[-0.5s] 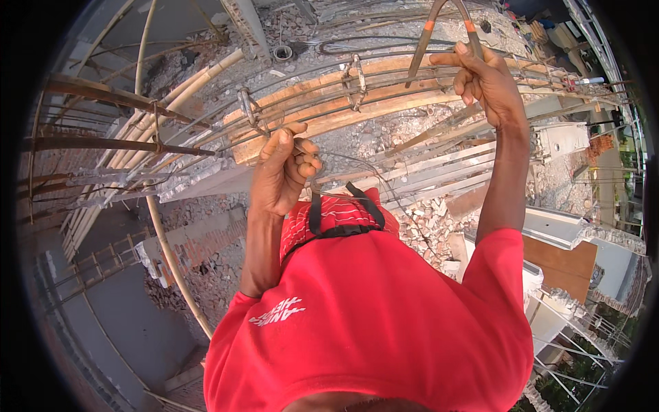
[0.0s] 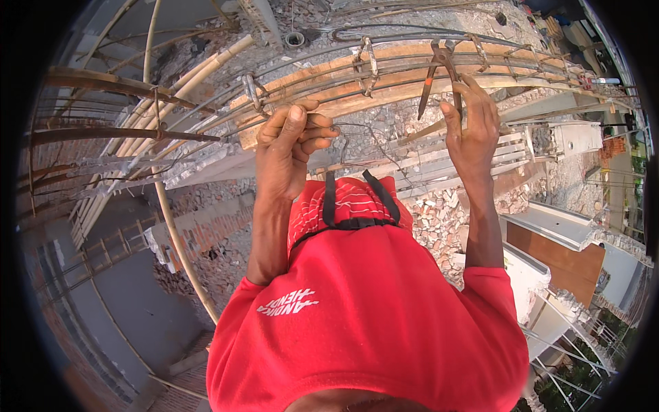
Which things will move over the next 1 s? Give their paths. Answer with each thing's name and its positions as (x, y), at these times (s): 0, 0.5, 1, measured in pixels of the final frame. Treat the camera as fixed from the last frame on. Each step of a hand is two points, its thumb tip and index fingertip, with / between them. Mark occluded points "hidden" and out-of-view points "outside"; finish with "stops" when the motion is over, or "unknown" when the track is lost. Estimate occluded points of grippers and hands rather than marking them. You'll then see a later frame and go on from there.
thin metal tie wire: (362, 127) (375, 131) (362, 36)
left hand: (294, 111)/(315, 106) (332, 99)/(351, 103) outside
right hand: (440, 103)/(454, 92) (418, 147)/(414, 146) (396, 89)/(386, 82)

